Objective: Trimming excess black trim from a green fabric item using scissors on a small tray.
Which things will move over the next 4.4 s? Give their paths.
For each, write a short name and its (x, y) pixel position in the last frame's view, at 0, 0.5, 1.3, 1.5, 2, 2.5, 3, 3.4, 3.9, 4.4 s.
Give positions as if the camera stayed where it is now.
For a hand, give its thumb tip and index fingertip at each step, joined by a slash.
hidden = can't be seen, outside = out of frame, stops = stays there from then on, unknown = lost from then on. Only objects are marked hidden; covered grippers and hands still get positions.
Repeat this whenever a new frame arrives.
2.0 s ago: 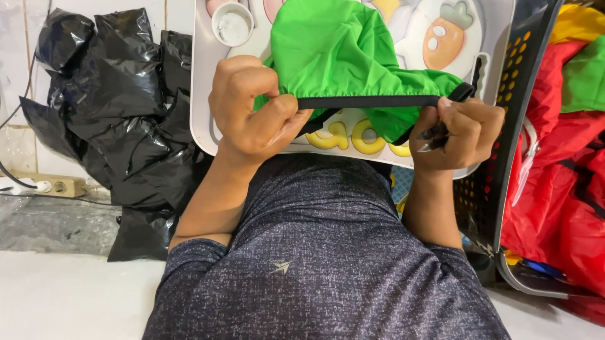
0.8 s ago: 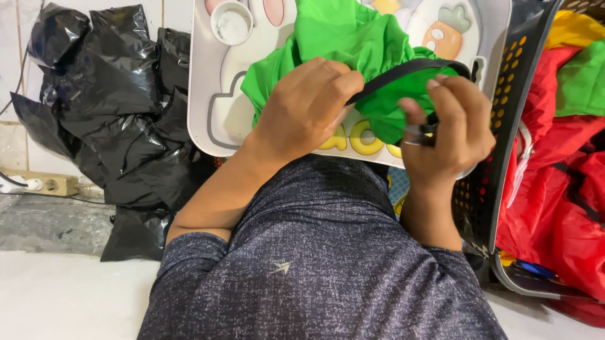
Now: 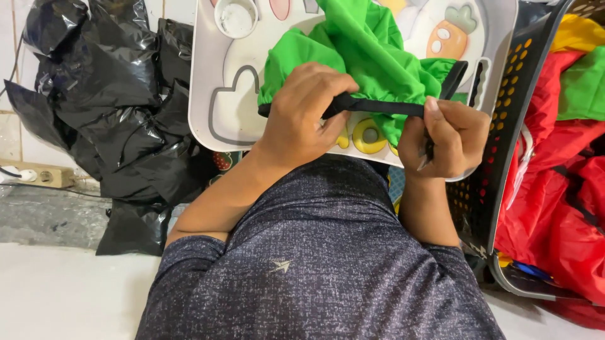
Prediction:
green fabric item with black trim: (364, 64) (370, 81) (360, 77) (348, 70) (342, 72) (345, 87) (357, 93) stops
black thread snips: (427, 151) (453, 141) (423, 143) (408, 143) (423, 107) (410, 90) (419, 88) (387, 96) (378, 99) (378, 97)
left hand: (348, 108)/(353, 88) (350, 120)/(346, 106) (349, 94)/(350, 80) (364, 102)/(373, 89) (366, 113)/(371, 94) (363, 110)/(356, 102) (367, 104)/(355, 90) (367, 100)/(363, 85) stops
right hand: (428, 105)/(428, 108) (460, 101)/(458, 100) (387, 106)/(415, 99) (375, 101)/(376, 101) (384, 103)/(391, 97) (389, 95)/(378, 87) (410, 100)/(419, 61) (376, 110)/(385, 83) (371, 116)/(381, 91) (375, 114)/(380, 93)

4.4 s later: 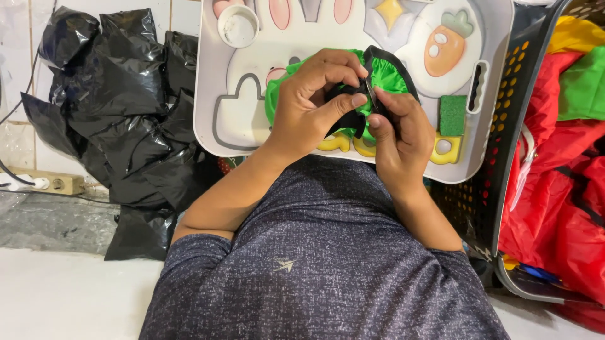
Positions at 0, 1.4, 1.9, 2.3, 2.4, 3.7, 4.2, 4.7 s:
green fabric item with black trim: (350, 93) (349, 92) (349, 93) (349, 93) (349, 93) (343, 85) (340, 82) (349, 84)
black thread snips: (374, 99) (374, 102) (374, 102) (380, 104) (374, 104) (402, 141) (403, 113) (384, 113)
left hand: (364, 101)/(358, 90) (362, 105)/(357, 95) (360, 106)/(359, 97) (360, 103)/(361, 97) (361, 104)/(362, 97) (363, 123)/(375, 97) (369, 115)/(370, 85) (359, 110)/(362, 89)
right hand: (372, 115)/(376, 95) (372, 118)/(375, 99) (372, 119)/(376, 102) (377, 120)/(383, 101) (372, 121)/(377, 101) (392, 100)/(398, 109) (379, 108)/(393, 92) (378, 119)/(394, 99)

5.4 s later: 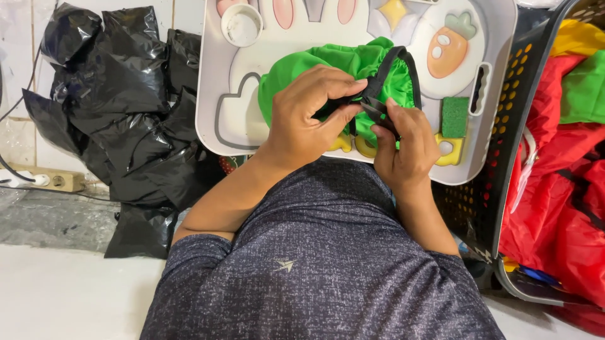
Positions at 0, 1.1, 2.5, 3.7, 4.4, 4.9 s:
green fabric item with black trim: (352, 80) (353, 85) (343, 84) (346, 81) (344, 81) (339, 81)
black thread snips: (378, 113) (414, 111) (416, 119) (388, 108) (419, 115) (415, 115)
left hand: (360, 109)/(361, 88) (361, 108)/(364, 85) (360, 98)/(372, 99) (359, 100)/(364, 89) (363, 107)/(376, 93) (374, 123)/(383, 87)
right hand: (379, 119)/(390, 104) (406, 114)/(424, 94) (390, 109)/(395, 109) (380, 114)/(393, 86) (393, 102)/(403, 85) (393, 99)/(400, 87)

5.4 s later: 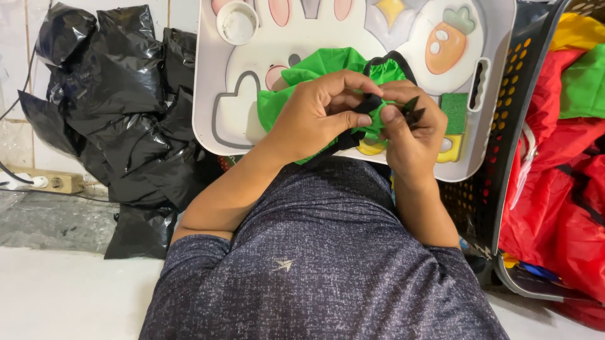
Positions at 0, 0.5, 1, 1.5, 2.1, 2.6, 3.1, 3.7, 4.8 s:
green fabric item with black trim: (336, 83) (341, 90) (350, 97) (346, 96) stops
black thread snips: (412, 112) (412, 99) (416, 96) (380, 103) (381, 107) (373, 107) (383, 105) stops
left hand: (366, 125)/(376, 95) (367, 120)/(357, 112) (362, 106)/(349, 91) (363, 109)/(355, 95) (361, 110)/(354, 97) (361, 111)/(352, 97) (361, 112)/(356, 97) (368, 113)/(365, 89) (367, 114)/(365, 86)
right hand: (388, 110)/(384, 98) (382, 105)/(384, 99) (404, 106)/(427, 73) (377, 118)/(385, 100) (378, 117)/(386, 103) (373, 119)/(380, 103) (381, 118)/(390, 101) (390, 117)/(394, 98) (386, 117)/(397, 94)

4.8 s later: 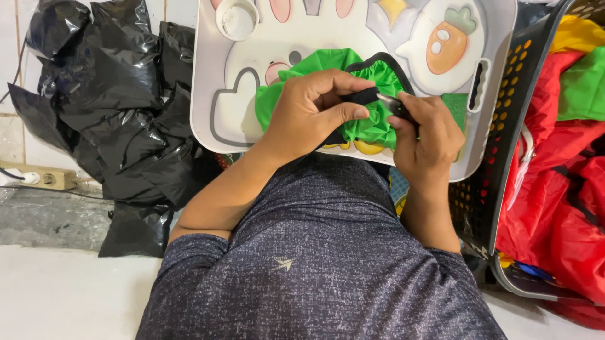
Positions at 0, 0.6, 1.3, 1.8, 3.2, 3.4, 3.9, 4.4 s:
green fabric item with black trim: (345, 93) (347, 83) (413, 100) (418, 94) (397, 107) (410, 110) (399, 110) (397, 109)
black thread snips: (397, 108) (423, 107) (486, 110) (480, 142) stops
pink-handled scissors: (517, 186) (517, 186) (517, 186) (517, 186) hidden (587, 144) (441, 117) (444, 116)
left hand: (369, 113)/(368, 85) (373, 102)/(371, 71) (403, 79)/(424, 65) (428, 65)/(445, 29) (429, 88)/(436, 60) (433, 93)/(438, 66) (427, 83)/(429, 54) (426, 84)/(432, 55)
right hand: (388, 117)/(400, 93) (391, 115)/(406, 94) (424, 113)/(439, 100) (569, 182)/(575, 187) unknown

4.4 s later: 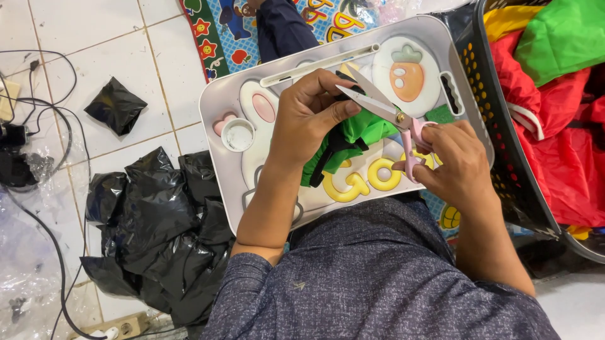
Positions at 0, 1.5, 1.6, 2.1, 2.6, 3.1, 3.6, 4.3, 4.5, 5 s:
green fabric item with black trim: (350, 130) (354, 131) (354, 128) (357, 124) (357, 121) (356, 122) (353, 131) (359, 136) (358, 134) (358, 150)
pink-handled scissors: (401, 120) (439, 78) (431, 74) (417, 87) (406, 108) (407, 119) (400, 124) (422, 113) (428, 116) (403, 124)
left hand: (358, 107)/(353, 88) (371, 116)/(364, 89) (369, 117)/(365, 88) (361, 106)/(357, 79) (347, 103)/(334, 93) (343, 102)/(335, 84) (348, 111)/(349, 91) (346, 111)/(335, 89) (345, 104)/(334, 85) (340, 105)/(332, 88)
right hand: (413, 153)/(419, 140) (392, 133)/(414, 105) (383, 129)/(407, 99) (388, 137)/(405, 110) (389, 170)/(407, 137) (400, 175)/(423, 144) (404, 181)/(416, 149) (412, 169)/(426, 143) (412, 169)/(435, 140) (415, 164)/(423, 144)

